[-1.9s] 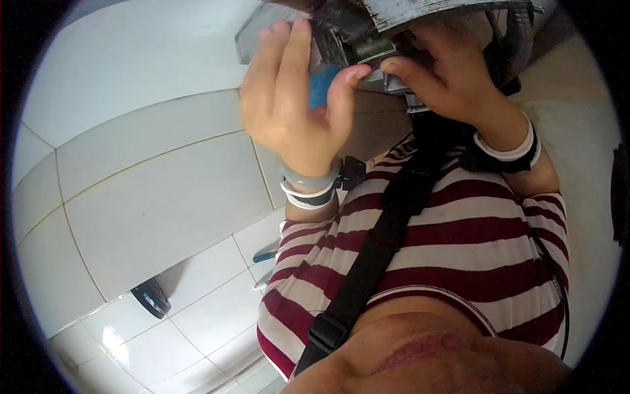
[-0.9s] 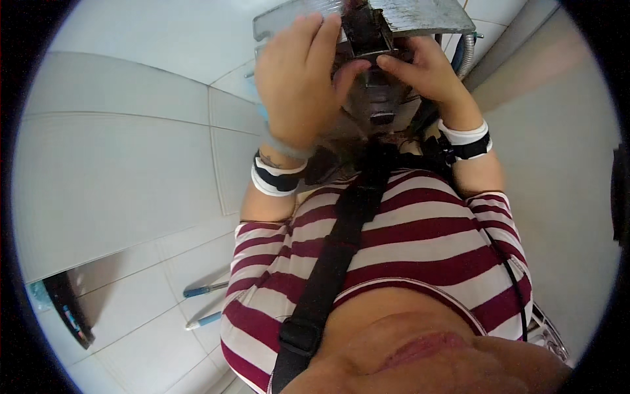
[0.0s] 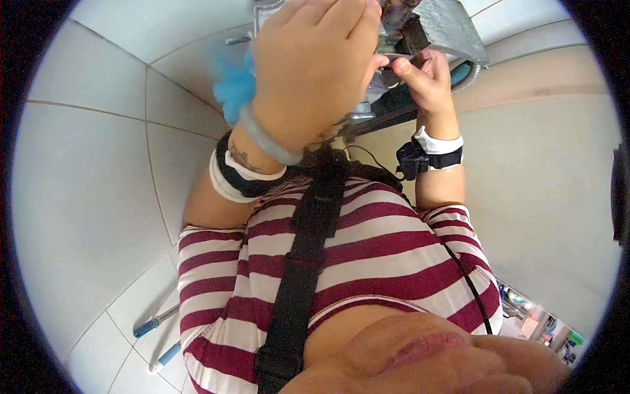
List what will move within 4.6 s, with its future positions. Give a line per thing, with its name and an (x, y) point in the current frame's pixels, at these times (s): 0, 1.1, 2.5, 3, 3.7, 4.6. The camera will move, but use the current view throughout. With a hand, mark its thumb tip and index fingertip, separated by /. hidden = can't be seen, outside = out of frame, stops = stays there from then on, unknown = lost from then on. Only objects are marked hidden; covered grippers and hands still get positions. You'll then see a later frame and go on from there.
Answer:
square chrome clamp bracket: (399, 41) (366, 47) (343, 39) (344, 40) (346, 38) (343, 32)
ribbed gray shower shelf: (404, 20) (360, 16) (343, 8) (343, 11) (345, 7) (347, 4)
left hand: (385, 48)/(386, 2) (355, 39)/(341, 8) (336, 48)/(332, 3) (334, 48)/(333, 5) (325, 54)/(336, 5) (317, 21)/outside
right hand: (393, 58)/(393, 53) (363, 52)/(400, 3) (366, 43)/(374, 1) (370, 40)/(378, 2) (366, 39)/(378, 5) (354, 46)/(356, 30)

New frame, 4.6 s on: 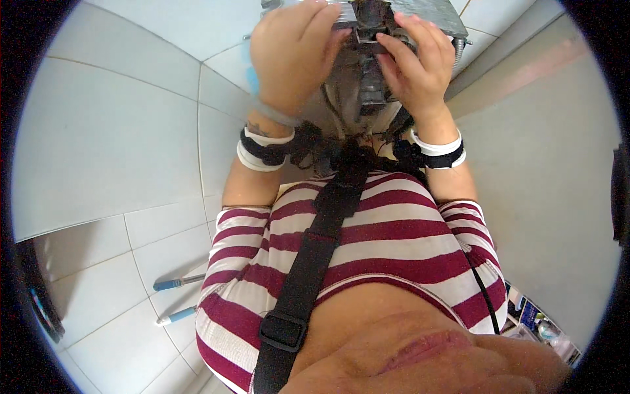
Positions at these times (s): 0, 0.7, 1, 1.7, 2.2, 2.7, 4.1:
square chrome clamp bracket: (371, 37) (370, 37) (370, 36) (373, 37) (384, 37) (394, 59) (381, 35)
left hand: (343, 27)/(342, 9) (322, 26)/(339, 14) (322, 19)/(334, 15) (317, 28)/(328, 20) (337, 30)/(333, 19) (336, 10)/(339, 3) (339, 52)/(344, 41)
right hand: (384, 50)/(381, 35) (386, 52)/(381, 41) (386, 52)/(383, 43) (384, 59)/(383, 41) (389, 54)/(384, 32) (403, 69)/(403, 51) (395, 45)/(388, 24)

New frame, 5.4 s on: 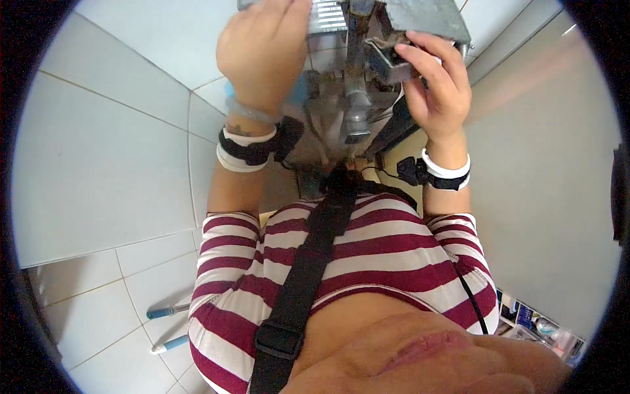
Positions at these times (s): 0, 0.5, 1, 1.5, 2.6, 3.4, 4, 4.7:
square chrome clamp bracket: (391, 60) (355, 29) (339, 30) (359, 38) (339, 41) (346, 55) (350, 55) (333, 43)
ribbed gray shower shelf: (354, 14) outside outside (345, 5) (338, 8) (335, 12) (336, 15) (316, 9)
left hand: (301, 10)/outside (274, 5)/outside (260, 20)/outside (278, 20)/outside (334, 59)/(303, 10) (348, 76)/(309, 17) (337, 65)/(308, 14) (342, 50)/(313, 20)
right hand: (409, 66)/(399, 45) (371, 44)/(365, 24) (352, 46)/(352, 31) (360, 57)/(401, 34) (336, 50)/(342, 39) (340, 68)/(351, 34) (351, 74)/(357, 27) (327, 63)/(334, 20)

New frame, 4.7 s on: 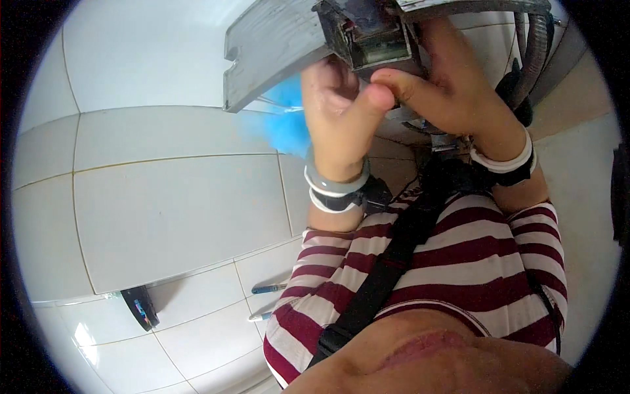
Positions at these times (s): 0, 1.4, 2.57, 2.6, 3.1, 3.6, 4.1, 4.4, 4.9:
square chrome clamp bracket: (381, 54) outside (377, 23) (377, 23) (365, 36) (359, 53) (359, 67) (360, 57) (374, 45)
ribbed gray shower shelf: (340, 18) outside (355, 5) (354, 5) (349, 19) (349, 28) (347, 39) (349, 41) (368, 30)
left hand: (381, 77)/(352, 24) (405, 22)/(395, 22) (380, 38)/(368, 23) (382, 38)/(370, 22) (370, 55)/(360, 41) (344, 58)/(304, 26) (361, 55)/(301, 14) (351, 47)/(298, 10) (367, 60)/(319, 0)
right hand: (380, 84)/(374, 18) (412, 21)/outside (371, 42)/(365, 20) (371, 44)/(362, 21) (370, 55)/(353, 24) (348, 75)/(348, 54) (358, 77)/(334, 45) (357, 55)/(339, 26) (378, 43)/(365, 8)

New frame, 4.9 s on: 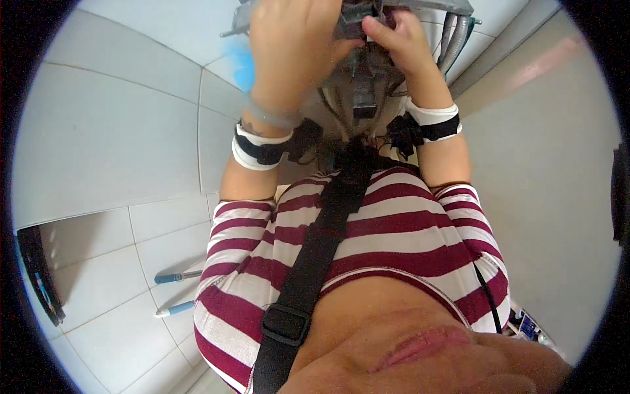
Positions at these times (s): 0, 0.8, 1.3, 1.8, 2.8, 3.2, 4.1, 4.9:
square chrome clamp bracket: (358, 18) (358, 26) (362, 33) (395, 32) (395, 28) (399, 34) (396, 36) (422, 65)
ribbed gray shower shelf: (359, 4) (357, 3) (354, 11) (393, 7) (396, 5) (403, 7) (385, 7) (396, 14)
left hand: (345, 28)/outside (347, 40)/outside (312, 34)/outside (392, 46)/outside (390, 42)/outside (388, 47)/(373, 1) (399, 64)/(362, 10) (341, 13)/(358, 0)
right hand: (361, 18)/outside (349, 40)/(355, 10) (350, 50)/(361, 22) (384, 46)/(402, 39) (385, 43)/(395, 29) (392, 48)/(400, 33) (446, 34)/(455, 16) (421, 60)/(431, 46)

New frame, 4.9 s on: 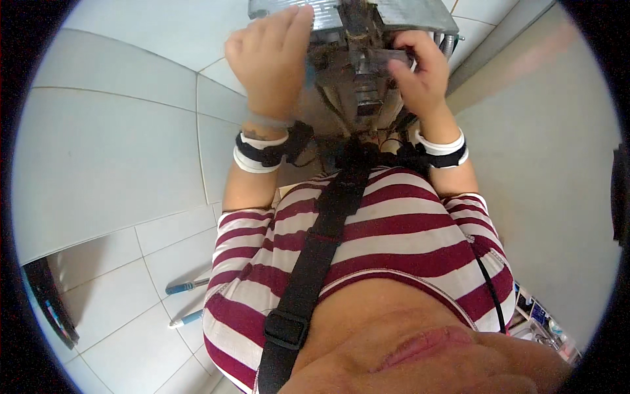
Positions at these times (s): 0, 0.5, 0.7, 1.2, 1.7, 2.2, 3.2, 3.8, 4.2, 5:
square chrome clamp bracket: (386, 61) (415, 64) (420, 61) (426, 58) (449, 59) (448, 77) (450, 60) hidden hidden hidden
ribbed gray shower shelf: (351, 15) (348, 22) (347, 24) (348, 24) (338, 24) (344, 20) (347, 23) (352, 29) (349, 21) (351, 1)
flexible metal shower hose: (449, 46) (449, 46) (449, 46) (449, 46) (449, 46) (449, 46) (442, 92) (426, 106) hidden hidden
left hand: (297, 23)/(312, 7) (308, 48)/(317, 33) (311, 49)/(316, 30) (316, 49)/(312, 21) (308, 60)/(303, 32) (298, 54)/(289, 28) (286, 60)/(288, 38) (290, 55)/(277, 35) (288, 58)/(264, 30) (278, 39)/(268, 17)
right hand: (386, 56)/(395, 41) (419, 62)/(411, 52) (428, 61)/(418, 48) (432, 60)/(424, 44) (455, 61)/(446, 46) (437, 67)/(435, 62) (438, 59)/(447, 62) (428, 86)/(430, 87) (457, 50)/(457, 41) (442, 9)/(435, 14)

